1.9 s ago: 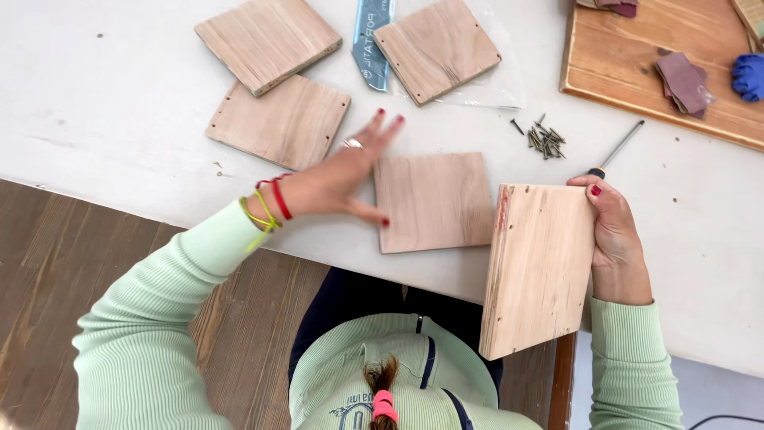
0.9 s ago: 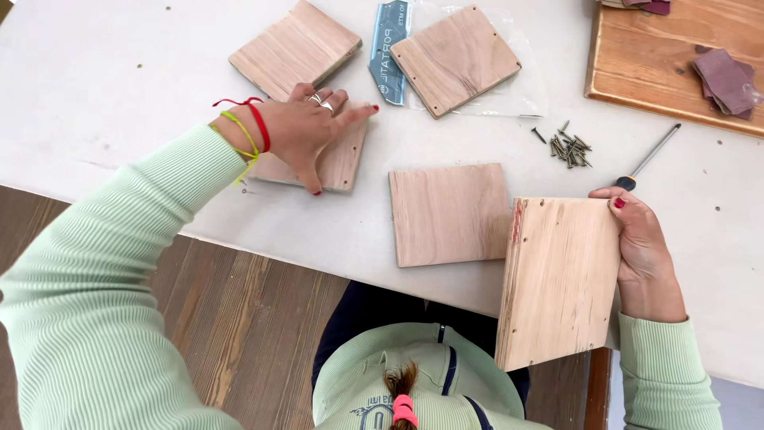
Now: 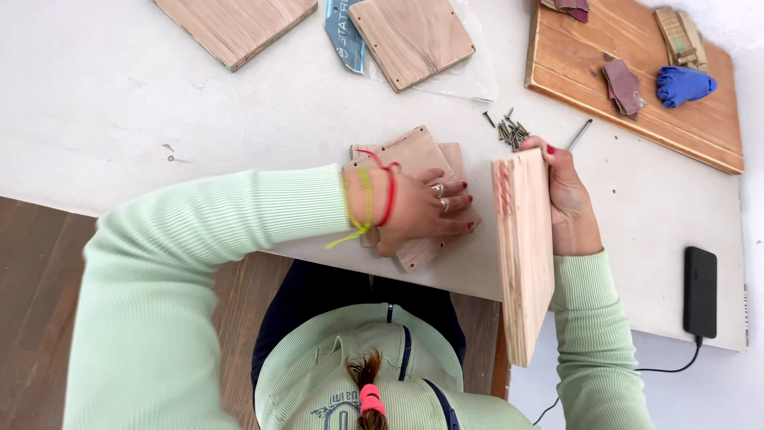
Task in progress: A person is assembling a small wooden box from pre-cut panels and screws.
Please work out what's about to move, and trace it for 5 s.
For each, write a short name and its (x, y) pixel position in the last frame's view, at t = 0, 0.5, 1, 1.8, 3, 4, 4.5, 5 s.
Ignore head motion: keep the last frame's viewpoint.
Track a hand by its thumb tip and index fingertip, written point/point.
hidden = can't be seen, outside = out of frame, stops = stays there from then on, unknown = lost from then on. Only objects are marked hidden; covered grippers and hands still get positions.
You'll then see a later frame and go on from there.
large wooden panel with drilled holes: (525, 253) (468, 204) (463, 194) (517, 181) (439, 173) (439, 170) (446, 161) (446, 161)
small wooden panel with drilled holes: (412, 195) (397, 235) (397, 235) (377, 184) (273, 138) (291, 130) stops
small drilled wooden panel with dark grain: (411, 36) (411, 36) (411, 36) (411, 36) (411, 36) (423, 35) (421, 39) (428, 27)
left hand: (391, 245)/(473, 229) (362, 134)/(397, 147) (371, 144)/(400, 154) (348, 152)/(355, 122) (243, 97)/(237, 80) (434, 89)/outside (435, 85)/outside (423, 72)/outside
right hand: (545, 151)/(524, 148) (456, 111)/(443, 113) (476, 103)/(465, 102) (581, 108)/(578, 97) (391, 221)/(408, 224) (468, 219)/(491, 165) (469, 227)/(484, 194) (552, 192)/(550, 179)

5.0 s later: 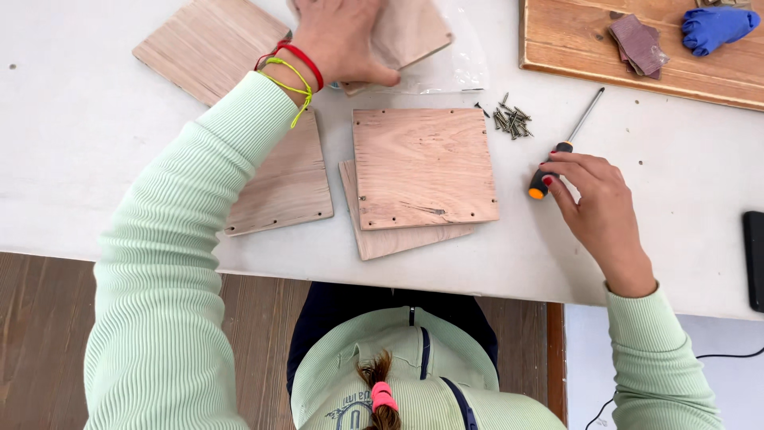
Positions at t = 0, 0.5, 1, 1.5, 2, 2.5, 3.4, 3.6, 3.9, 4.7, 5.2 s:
small drilled wooden panel with dark grain: (394, 33) (355, 47) (346, 49) stops
left hand: (392, 81)/(381, 2) (377, 95)/(356, 14) (417, 238)/(419, 200) (464, 261)/(478, 198) (431, 143)/(413, 105) (446, 141)/(420, 119) (454, 139)/(435, 109) (454, 137)/(435, 109) (454, 137)/(434, 109) (452, 142)/(431, 116) (451, 128)/(434, 114)
right hand: (548, 181)/(543, 168) (532, 154)/(523, 145) (509, 132)/(514, 121) (523, 122)/(519, 114) (542, 115)/(529, 98) (539, 96)/(527, 87) (468, 116)/(465, 109) (471, 117)/(464, 101) (482, 105)/(468, 89) (478, 115)/(481, 96) (473, 115)/(475, 102)

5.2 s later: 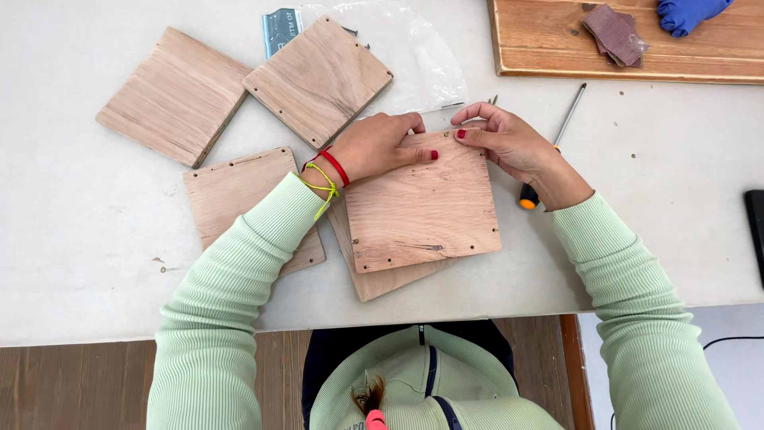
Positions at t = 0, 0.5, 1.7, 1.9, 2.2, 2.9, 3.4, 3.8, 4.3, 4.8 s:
large wooden panel with drilled holes: (421, 202) (421, 205) (415, 211) (417, 211) (418, 210) (435, 225) stops
small drilled wooden panel with dark grain: (318, 80) (318, 80) (318, 80) (318, 80) (318, 80) (318, 80) (332, 75) (406, 159) (419, 191) (348, 63)
small metal screw: hidden hidden (474, 139) (473, 145) (479, 143) (471, 162) (471, 162) hidden hidden hidden
left hand: (438, 155)/(418, 139) (432, 160)/(411, 146) (429, 141)/(426, 151) (426, 142)/(424, 150) (426, 143)/(426, 150) (369, 95)/(340, 55) (366, 124)/(334, 8) (411, 219)/(427, 83) (421, 247)/(449, 129) (383, 104)/(346, 4)
right hand: (459, 134)/(459, 119) (485, 135)/(486, 131) (480, 150)/(477, 148) (478, 150)/(476, 148) (482, 151)/(482, 150) (481, 164)/(483, 167) (481, 164)/(485, 166) (484, 164)/(485, 166) (481, 166)/(486, 165) (485, 165)/(491, 169)

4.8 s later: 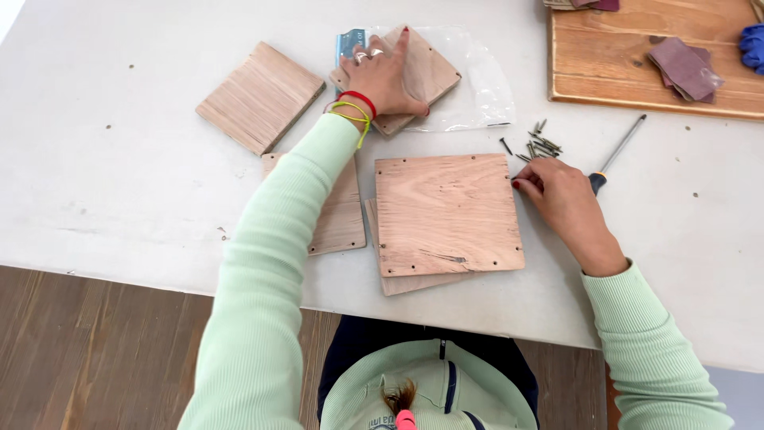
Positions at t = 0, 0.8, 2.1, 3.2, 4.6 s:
small drilled wooden panel with dark grain: (400, 79) (382, 88) stops
plain wooden panel with green-stained edge: (260, 98) (268, 95) (448, 220) (528, 193) (568, 184)
left hand: (427, 118)/(405, 28) (305, 126)/(256, 43) (442, 298)/(489, 189) (392, 272)/(396, 254) (380, 252)/(381, 243)
right hand: (521, 184)/(526, 189) (519, 182)/(523, 186) (516, 197)/(491, 177) (586, 199)/(581, 181) (615, 192)/(597, 184)

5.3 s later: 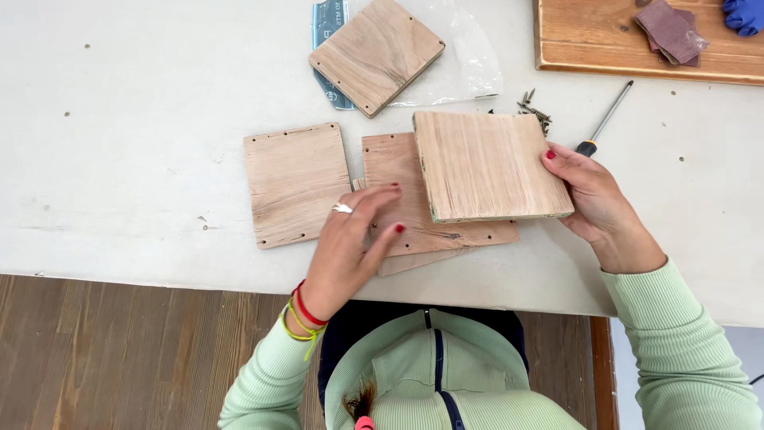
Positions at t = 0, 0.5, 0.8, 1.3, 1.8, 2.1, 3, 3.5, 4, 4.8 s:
large wooden panel with drilled holes: (418, 201) (418, 201) (418, 201) (418, 201) (418, 201) (418, 201) (418, 201) (418, 201) (418, 201) (436, 191)
plain wooden panel with green-stained edge: (492, 166) (480, 151) (443, 69) (433, 79) (427, 85) (426, 86) (430, 85) (430, 85) (433, 86) (403, 66)
left hand: (400, 227)/(396, 195) (396, 152)/(415, 127) (387, 96)/(379, 75) (384, 102)/(380, 78) (380, 108)/(375, 73) (381, 114)/(375, 75) (391, 113)/(389, 85) (390, 112)/(384, 76) (393, 113)/(385, 76) (373, 106)/(367, 79)
right hand: (544, 156)/(525, 143) (535, 132)/(508, 127) (518, 102)/(500, 80) (483, 106)/(479, 92) (480, 111)/(475, 95) (478, 117)/(476, 101) (481, 117)/(477, 95) (474, 138)/(461, 125) (474, 131)/(461, 116) (475, 132)/(465, 118)

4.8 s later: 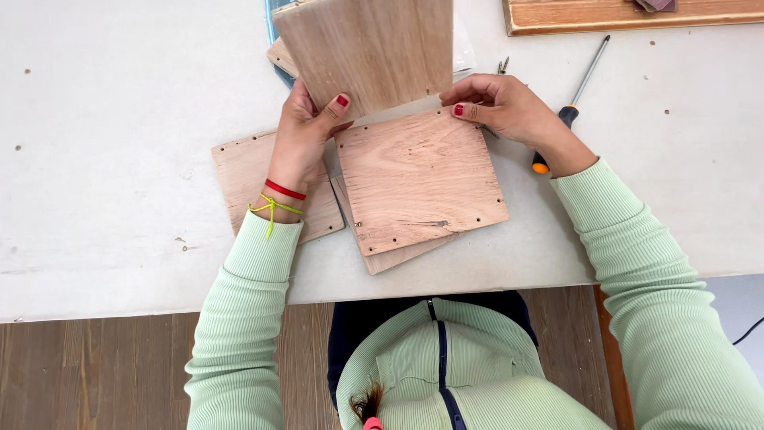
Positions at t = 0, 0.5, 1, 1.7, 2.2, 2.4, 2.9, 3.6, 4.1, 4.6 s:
large wooden panel with drilled holes: (421, 179) (421, 180) (424, 183) (426, 181) (428, 182) (427, 183) (429, 183) (431, 183) (434, 180) (445, 170)
plain wooden panel with green-stained edge: (370, 50) (359, 47) (374, 52) (379, 53) (385, 54) (386, 54) (400, 56) (402, 56) (397, 54) (335, 32)
left hand: (345, 97)/(334, 69) (336, 94)/(321, 65) (347, 99)/(335, 63) (351, 100)/(340, 66) (353, 101)/(341, 65) (352, 102)/(340, 65) (364, 104)/(353, 68) (366, 106)/(355, 72) (364, 104)/(351, 71) (322, 79)/(299, 50)
right hand: (455, 111)/(443, 98) (438, 109)/(429, 114) (444, 114)/(428, 120) (457, 104)/(436, 95) (466, 110)/(459, 82) (466, 110)/(457, 85) (467, 112)/(449, 86) (472, 107)/(454, 82) (472, 105)/(458, 84) (499, 96)/(505, 68)

